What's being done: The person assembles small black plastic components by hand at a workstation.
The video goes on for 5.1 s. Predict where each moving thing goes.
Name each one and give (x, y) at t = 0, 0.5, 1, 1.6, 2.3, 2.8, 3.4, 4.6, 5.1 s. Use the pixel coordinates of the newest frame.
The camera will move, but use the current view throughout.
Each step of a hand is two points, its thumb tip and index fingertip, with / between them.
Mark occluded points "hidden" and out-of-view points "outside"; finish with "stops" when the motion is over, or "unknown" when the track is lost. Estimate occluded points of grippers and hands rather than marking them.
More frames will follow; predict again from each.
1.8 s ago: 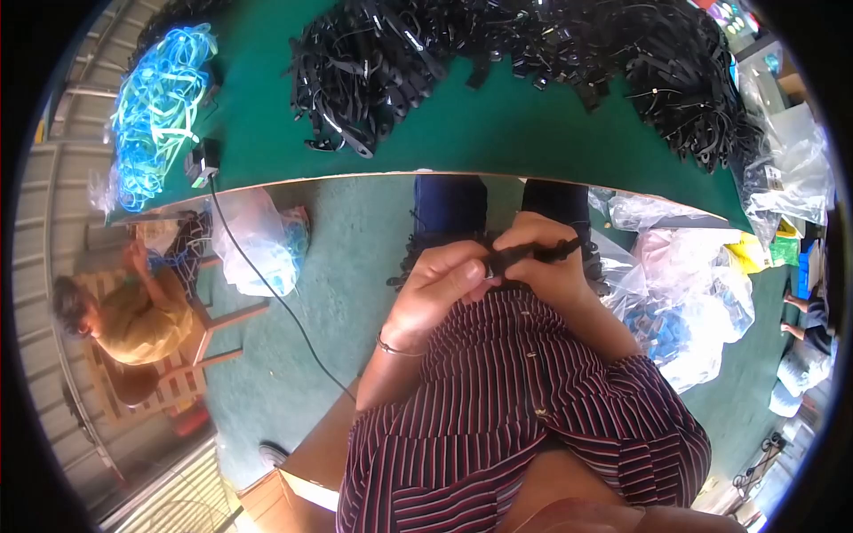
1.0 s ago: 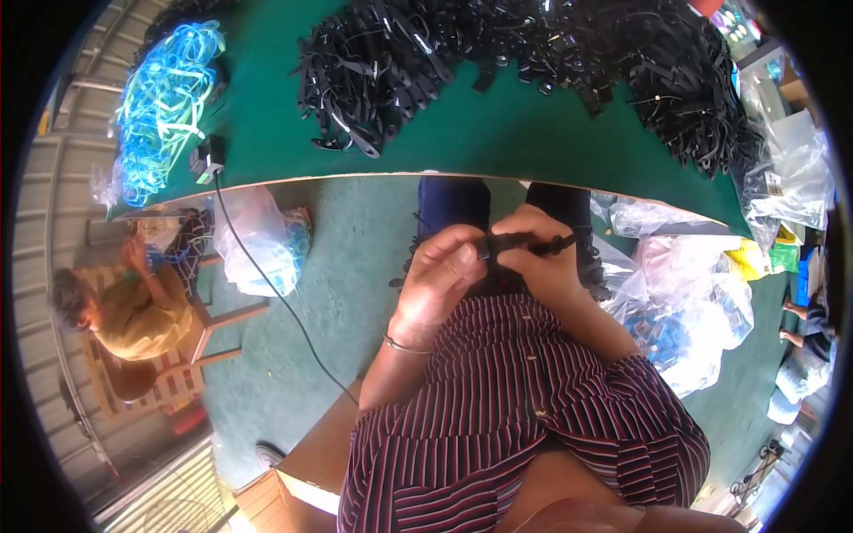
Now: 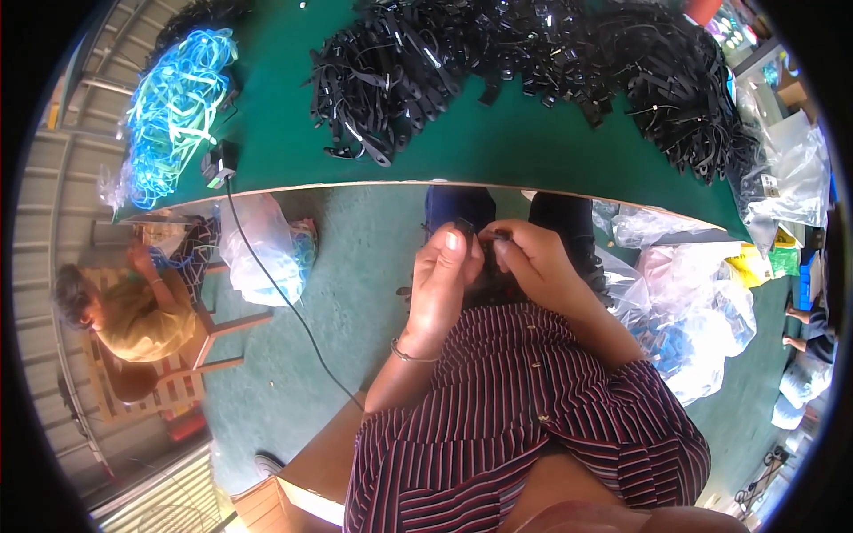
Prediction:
black strap assembly with buckle: (480, 236) (478, 245) (478, 249) (478, 251) (486, 257) (487, 252) (487, 258) (488, 271) (488, 272)
left hand: (449, 233)/(474, 256) (454, 245)/(476, 270) (453, 247)/(473, 274) (452, 251)/(471, 255) (447, 254)/(472, 272) (479, 255)/(477, 253) (463, 257)/(476, 245) (469, 272)/(467, 273) (492, 279)/(482, 264)
right hand: (502, 242)/(490, 236) (497, 255)/(487, 237) (496, 259)/(488, 242) (498, 262)/(484, 238) (493, 268)/(485, 243) (502, 247)/(503, 243) (497, 267)/(494, 254) (486, 282)/(480, 259) (497, 266)/(503, 268)

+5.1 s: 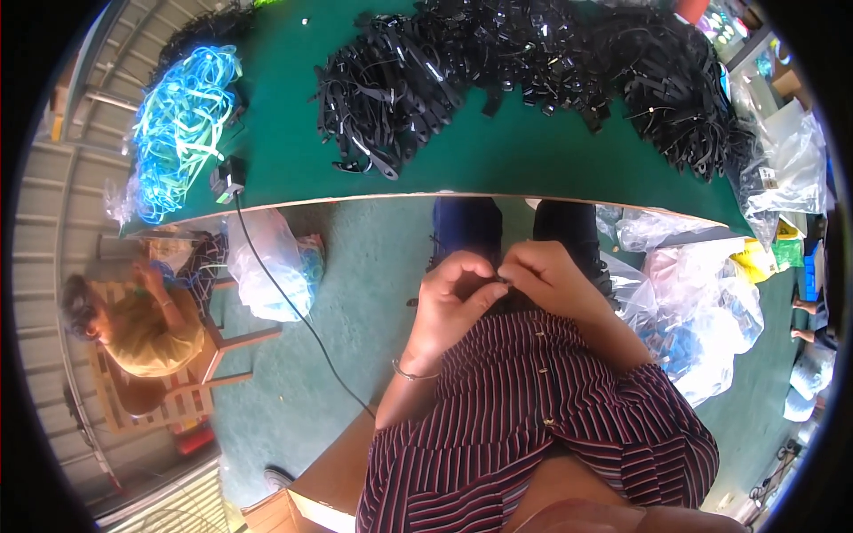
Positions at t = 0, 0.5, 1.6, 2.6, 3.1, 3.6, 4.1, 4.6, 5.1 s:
black strap assembly with buckle: (496, 278) (507, 315) (514, 264) (528, 267) (516, 294) hidden hidden hidden hidden
left hand: (500, 286)/(490, 271) (505, 320)/(496, 317) (486, 267)/(493, 274) (502, 270)/(509, 267) (456, 315)/(464, 291) (442, 324)/(443, 305) (454, 177)/(452, 167) (470, 154)/(468, 150) (470, 157)/(469, 152)
right hand: (504, 272)/(510, 274) (514, 313)/(527, 323) (508, 280)/(504, 254) (527, 279)/(524, 257) (580, 300)/(578, 279) (589, 205)/(590, 197) (569, 163)/(567, 150) stops

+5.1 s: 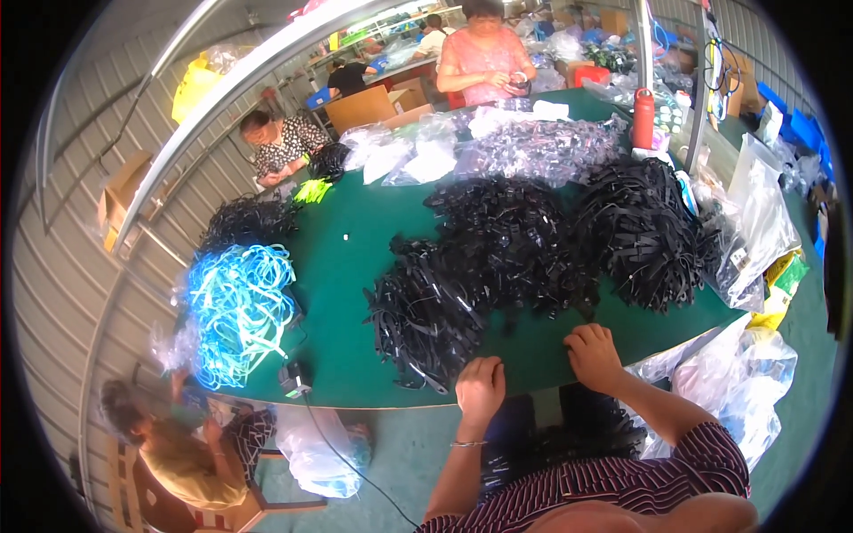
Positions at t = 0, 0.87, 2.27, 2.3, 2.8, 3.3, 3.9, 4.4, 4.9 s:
black strap with buckle: hidden hidden hidden hidden (404, 308) (459, 345) (474, 362) (533, 355) (561, 360)
plain black strap: hidden hidden hidden hidden hidden hidden (657, 237) (649, 288) (596, 338)
left hand: (498, 366)/(497, 363) (499, 366)/(498, 363) (409, 322)/(397, 313) (404, 317)/(394, 308) (403, 313)/(402, 301) (475, 365)/(478, 353) (490, 368)/(495, 363) (549, 363)/(557, 361) (580, 370)/(588, 371)
right hand: (574, 353)/(569, 342) (575, 352)/(570, 341) (575, 350)/(570, 339) (575, 350)/(570, 339) (572, 352)/(568, 342) (593, 344)/(591, 338) (659, 247)/(665, 242) (645, 305)/(644, 308) (597, 383)/(594, 376)

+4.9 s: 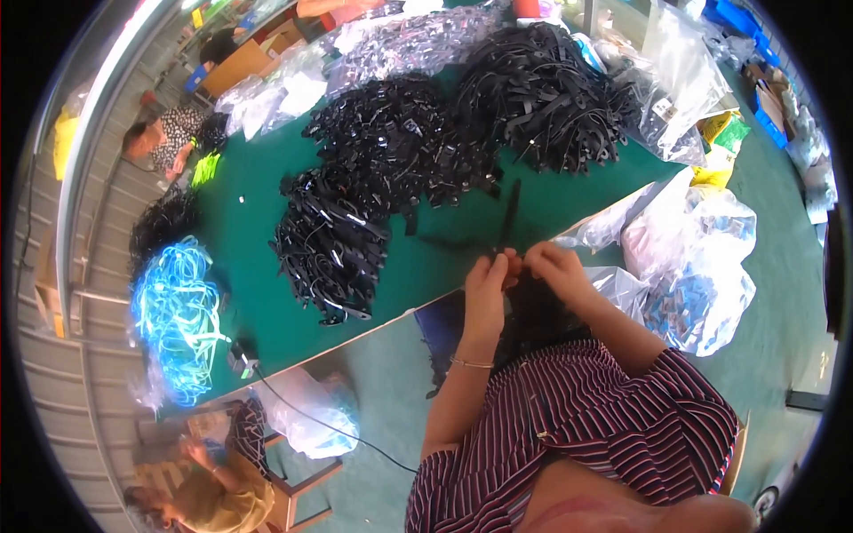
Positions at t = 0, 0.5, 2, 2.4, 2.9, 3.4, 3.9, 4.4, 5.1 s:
black strap with buckle: (477, 249) (523, 327) (473, 284) (469, 290) (470, 300) (469, 309) (468, 325) (469, 331) (470, 317)
plain black strap: (510, 216) (530, 267) (523, 275) (514, 281) (516, 268) (503, 281) (500, 292) (495, 301) (509, 273)
left hand: (502, 254)/(513, 254) (529, 331)/(538, 332) (451, 284)/(476, 289) (447, 289)/(472, 294) (472, 302)/(472, 299) (458, 303)/(463, 295) (454, 320)/(465, 319) (458, 331)/(464, 329) (473, 325)/(459, 316)
right hand: (526, 265)/(522, 258) (520, 236)/(500, 240) (495, 293)/(484, 273) (486, 301)/(479, 279) (496, 292)/(499, 292) (486, 301)/(480, 297) (487, 322)/(479, 311) (483, 331)/(474, 319) (498, 297)/(494, 289)

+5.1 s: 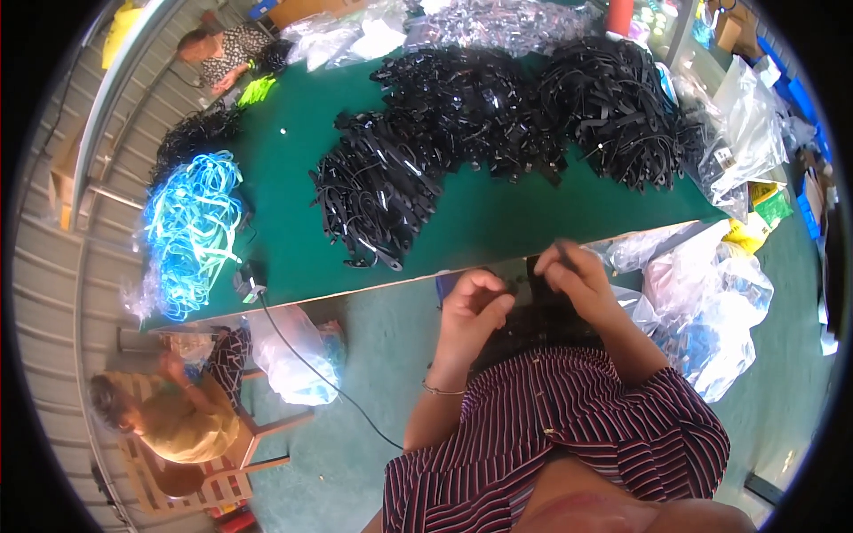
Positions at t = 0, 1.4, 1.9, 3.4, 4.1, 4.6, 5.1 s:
black strap with buckle: (509, 289) (520, 301) (506, 290) (464, 280) (475, 293) (477, 296) (492, 292)
plain black strap: (560, 256) (539, 298) (532, 276) (517, 278) (496, 292) (496, 291) (508, 290)
left hand: (509, 299)/(499, 285) (513, 298)/(518, 300) (493, 288)/(502, 294) (457, 281)/(475, 281) (448, 287)/(480, 303) (453, 287)/(484, 302) (474, 285)/(500, 293)
right hand: (543, 276)/(541, 267) (520, 317)/(515, 295) (517, 297)/(516, 277) (516, 277)/(511, 276) (508, 297)/(506, 286) stops

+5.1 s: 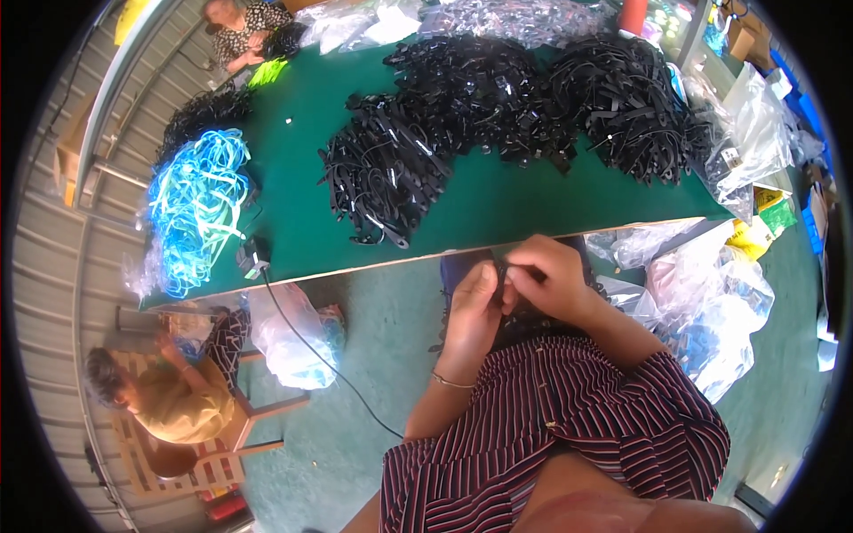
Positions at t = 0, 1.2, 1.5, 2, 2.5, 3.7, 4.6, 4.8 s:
black strap with buckle: (498, 272) (497, 289) (501, 284) (503, 289) (516, 312) (509, 297) (485, 339) hidden
plain black strap: (514, 270) (513, 283) (519, 279) hidden hidden (534, 281) (546, 326) hidden
left hand: (481, 264)/(506, 274) (480, 284)/(490, 290) (492, 282)/(494, 283) (508, 292)/(498, 280) (508, 310)/(519, 318) (496, 295)/(510, 303) (461, 355)/(459, 341) (456, 350)/(453, 336)
right hand: (514, 272)/(512, 262) (506, 292)/(502, 276) (505, 291)/(499, 272) (512, 279)/(525, 280) (523, 295)/(533, 315) (518, 301)/(513, 281) (603, 238)/(601, 230) (636, 135)/(631, 123)

